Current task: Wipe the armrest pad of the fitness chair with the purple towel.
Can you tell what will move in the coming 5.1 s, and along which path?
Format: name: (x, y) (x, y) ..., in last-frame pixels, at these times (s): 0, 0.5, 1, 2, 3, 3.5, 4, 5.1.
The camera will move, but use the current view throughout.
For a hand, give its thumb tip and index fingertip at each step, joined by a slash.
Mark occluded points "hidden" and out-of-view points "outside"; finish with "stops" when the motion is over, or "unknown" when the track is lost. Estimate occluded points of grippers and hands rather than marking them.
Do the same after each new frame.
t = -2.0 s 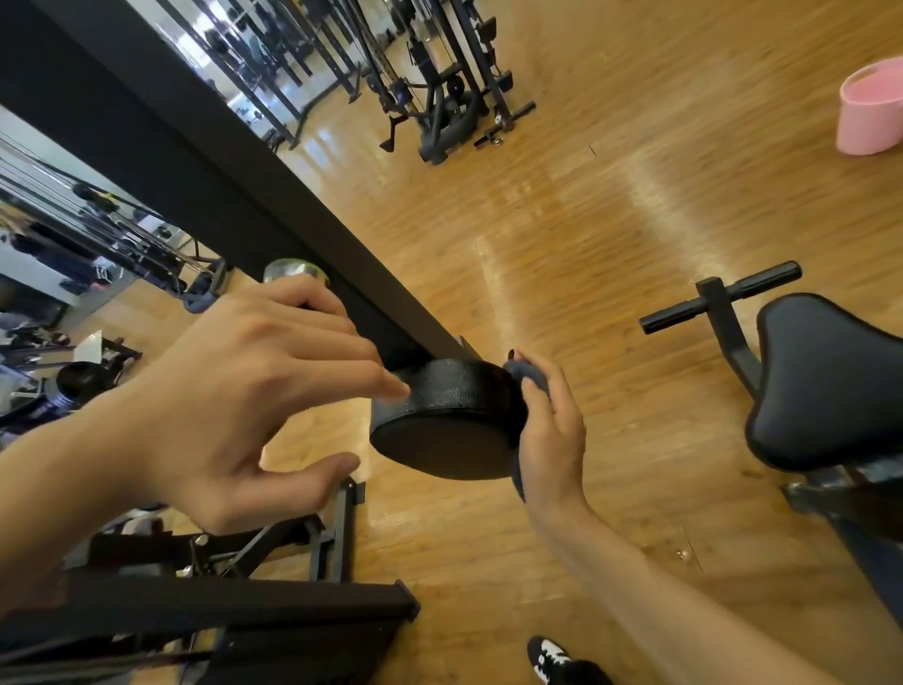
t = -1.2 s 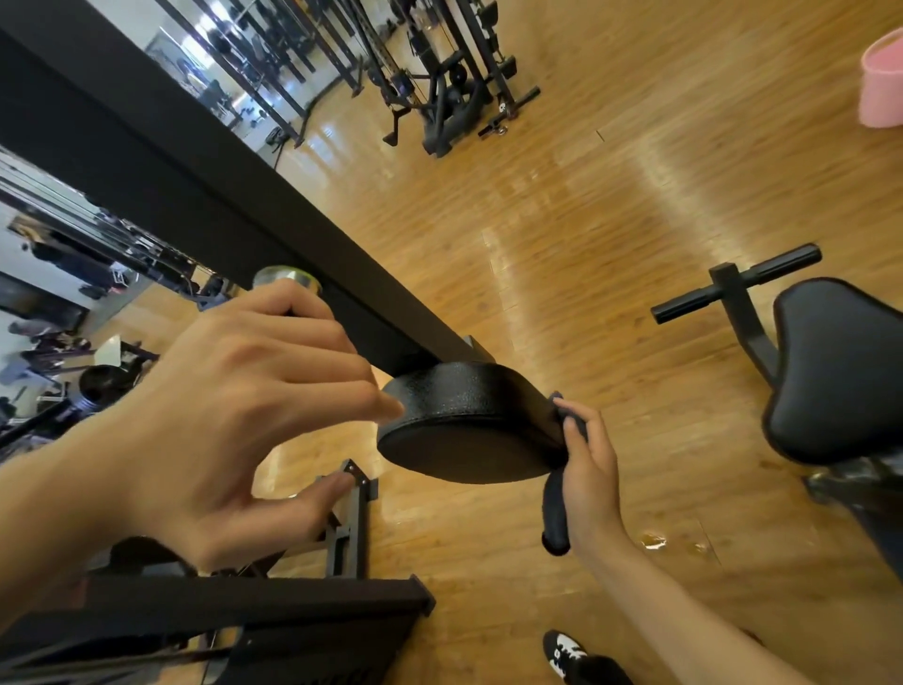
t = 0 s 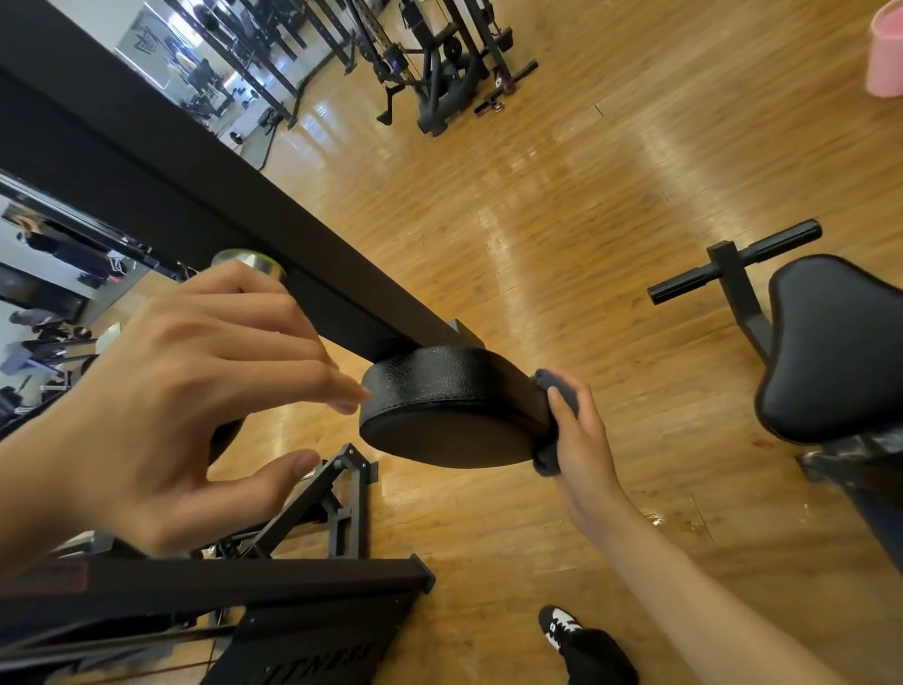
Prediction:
grey and purple towel: (550, 419) (556, 383) (483, 379) (424, 383) (466, 385) (417, 404) (469, 384) (455, 391)
right hand: (555, 386)/(543, 365) (548, 384)/(531, 357) (472, 392)/(463, 356) (382, 411)/(345, 403) (461, 393)/(441, 362) (412, 409)/(372, 382) (475, 415)/(444, 376) (432, 424)/(424, 374)

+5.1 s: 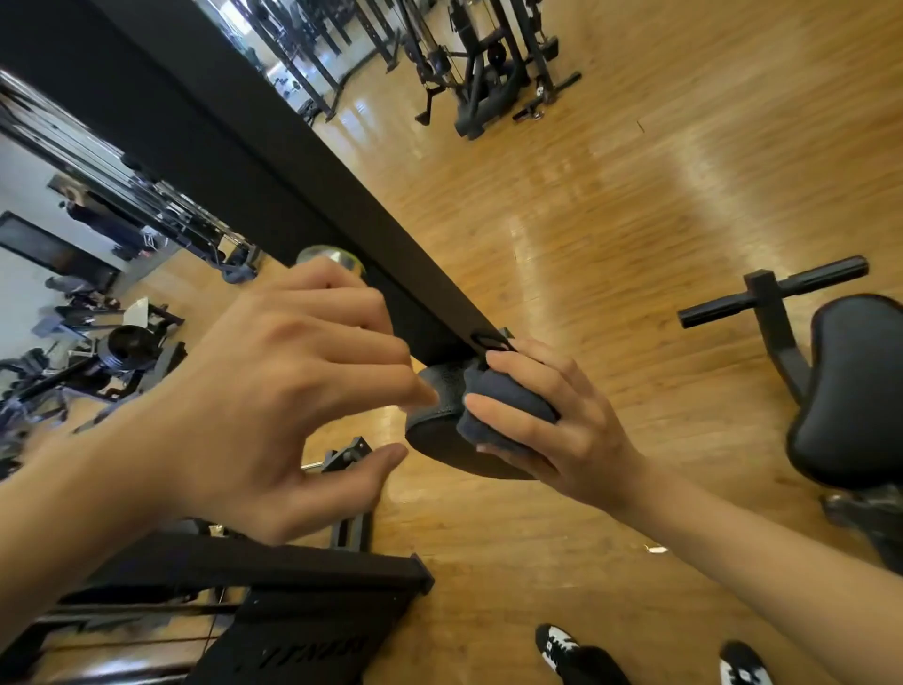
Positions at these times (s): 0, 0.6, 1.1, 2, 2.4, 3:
grey and purple towel: (501, 404) (526, 392) (552, 393) (592, 432) (614, 416) (602, 418)
left hand: (408, 441)/(418, 417) (419, 450)/(424, 420) (419, 449)/(417, 425) (418, 444)/(415, 431) (428, 440)/(428, 429) (426, 431)/(418, 428)
right hand: (474, 434)/(473, 384) (498, 402)/(487, 360) (534, 384)/(515, 355) (602, 413)/(581, 385) (630, 401)/(609, 376) (597, 407)/(588, 372)

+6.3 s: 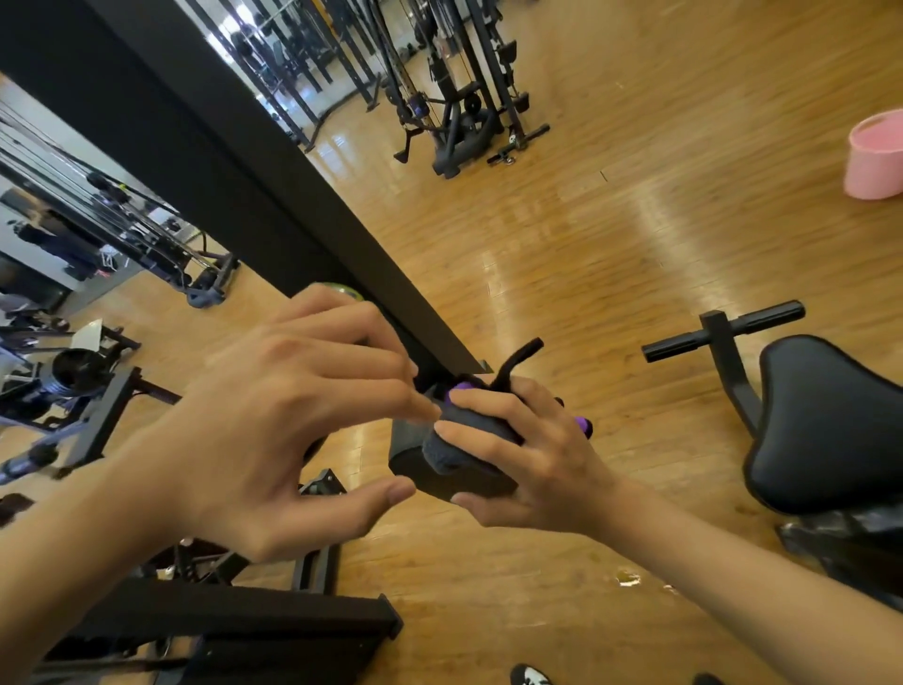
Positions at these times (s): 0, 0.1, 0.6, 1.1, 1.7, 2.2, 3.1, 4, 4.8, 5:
grey and purple towel: (473, 431) (472, 431) (476, 453) outside (266, 568) (305, 445) (342, 447) (408, 434) (371, 442) (367, 410)
left hand: (423, 478)/(436, 421) (417, 456)/(428, 413) (350, 525)/(355, 454) outside/(220, 651) (206, 576)/(208, 542) (276, 438)/(291, 411) (265, 411)/(308, 404) (197, 508)/(296, 575) (188, 487)/(261, 543) (176, 482)/(248, 531)
right hand: (447, 479)/(443, 411) (445, 480)/(445, 414) (443, 498)/(464, 437) outside/(317, 656) (235, 579)/(264, 553) (285, 441)/(309, 431) (328, 419)/(375, 445) (402, 430)/(421, 446) (372, 433)/(375, 443) (366, 401)/(379, 384)

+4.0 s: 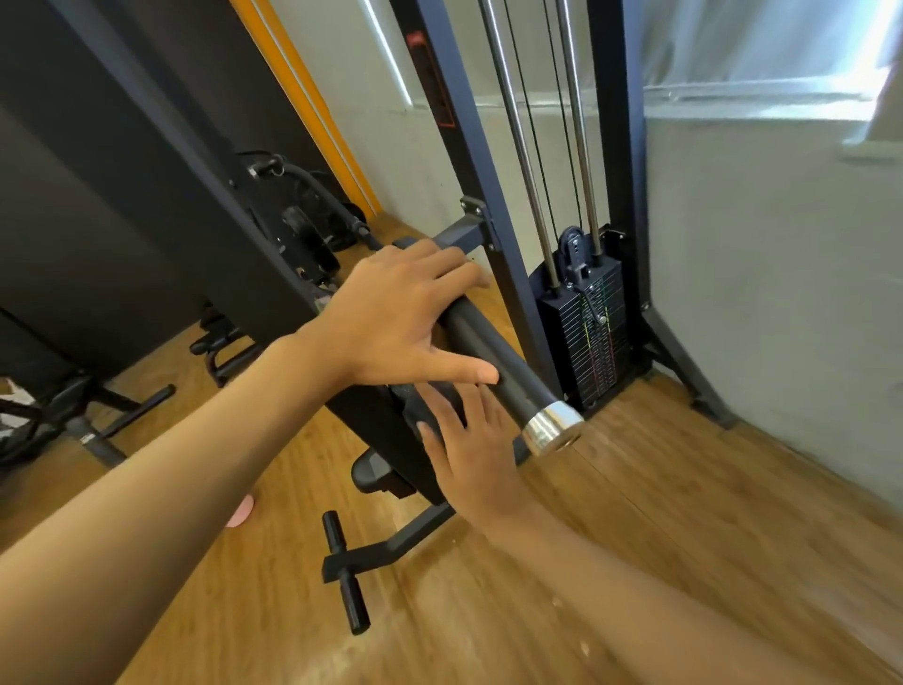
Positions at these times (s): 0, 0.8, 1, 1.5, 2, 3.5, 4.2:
grey and purple towel: (427, 410) (443, 440) (415, 450) (410, 470) (442, 531) (426, 491) (436, 556)
left hand: (502, 361)/(485, 287) (498, 389)/(484, 303) (502, 404)/(487, 318) (515, 435)/(492, 338) (515, 460)/(507, 346) (503, 425)/(517, 332) (534, 471)/(546, 337)
right hand: (426, 415)/(429, 377) (439, 458)/(438, 411) (405, 438)/(387, 406) (422, 468)/(398, 439) (458, 557)/(428, 501) (424, 493)/(429, 441) (423, 557)/(422, 514)

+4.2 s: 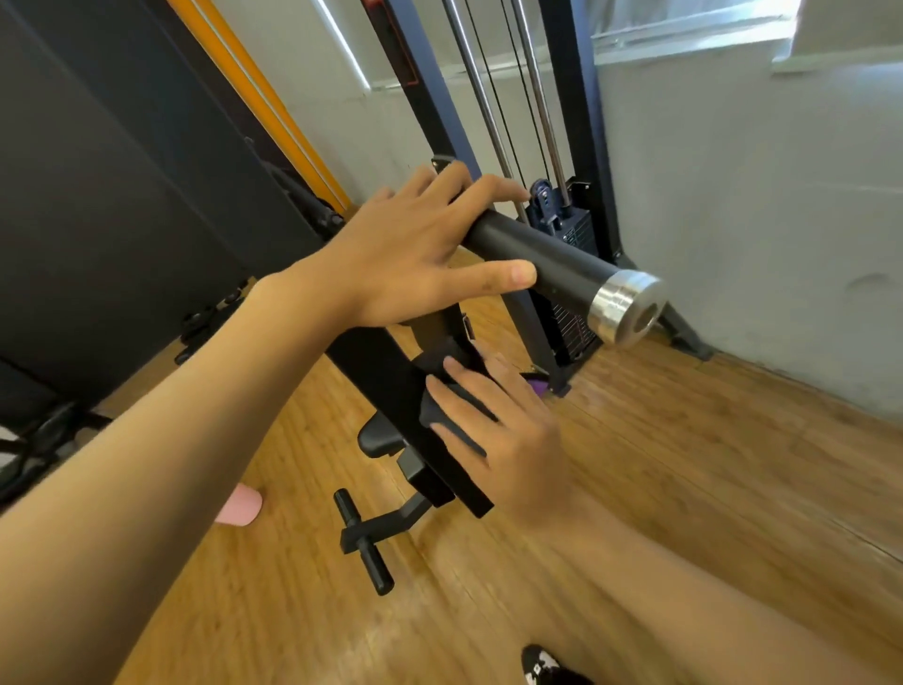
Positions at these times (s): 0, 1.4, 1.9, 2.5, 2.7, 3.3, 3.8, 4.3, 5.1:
grey and purple towel: (454, 407) (523, 460) (541, 484) (543, 478) (538, 491) (442, 360) (443, 347) (483, 398) (517, 456)
left hand: (527, 261)/(525, 189) (554, 258)/(527, 189) (562, 257)/(529, 191) (557, 256)/(521, 193) (551, 255)/(519, 190) (525, 254)/(498, 218) (512, 256)/(483, 215) (513, 246)/(488, 209) (525, 249)/(494, 207)
right hand: (444, 410)/(438, 374) (515, 441)/(518, 399) (535, 478)/(534, 440) (533, 461)/(547, 417) (516, 476)/(517, 438) (433, 348)/(433, 321) (441, 362)/(424, 330) (466, 406)/(456, 373) (517, 452)/(512, 418)

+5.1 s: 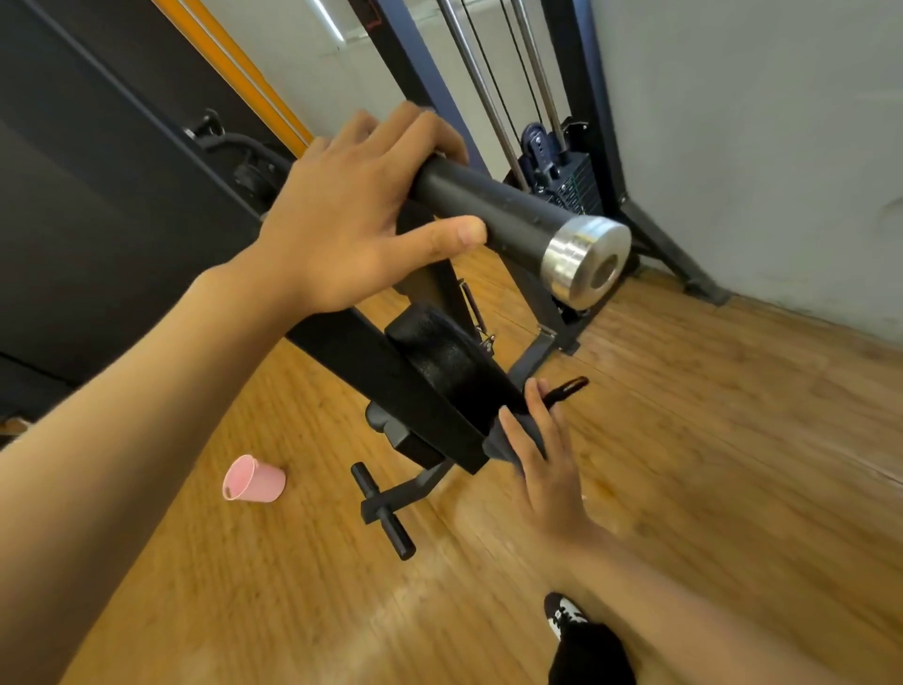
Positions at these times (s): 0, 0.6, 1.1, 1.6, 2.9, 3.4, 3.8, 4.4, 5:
grey and purple towel: (511, 438) (526, 435) (264, 499) (73, 576) (71, 443) (113, 431) (158, 447) (205, 460) (200, 461)
left hand: (481, 210)/(454, 159) (445, 222)/(428, 137) (160, 565)/(176, 509) outside/(29, 653) (53, 472)/(59, 476) (84, 440)/(104, 443) (156, 448)/(159, 448) (198, 462)/(197, 457) (201, 466)/(208, 457)
right hand: (511, 432)/(502, 398) (535, 450)/(513, 402) (233, 521)/(251, 476) (37, 608)/(85, 564) (63, 454)/(72, 447) (112, 442)/(106, 435) (158, 453)/(150, 436) (203, 453)/(205, 457) (182, 451)/(180, 453)

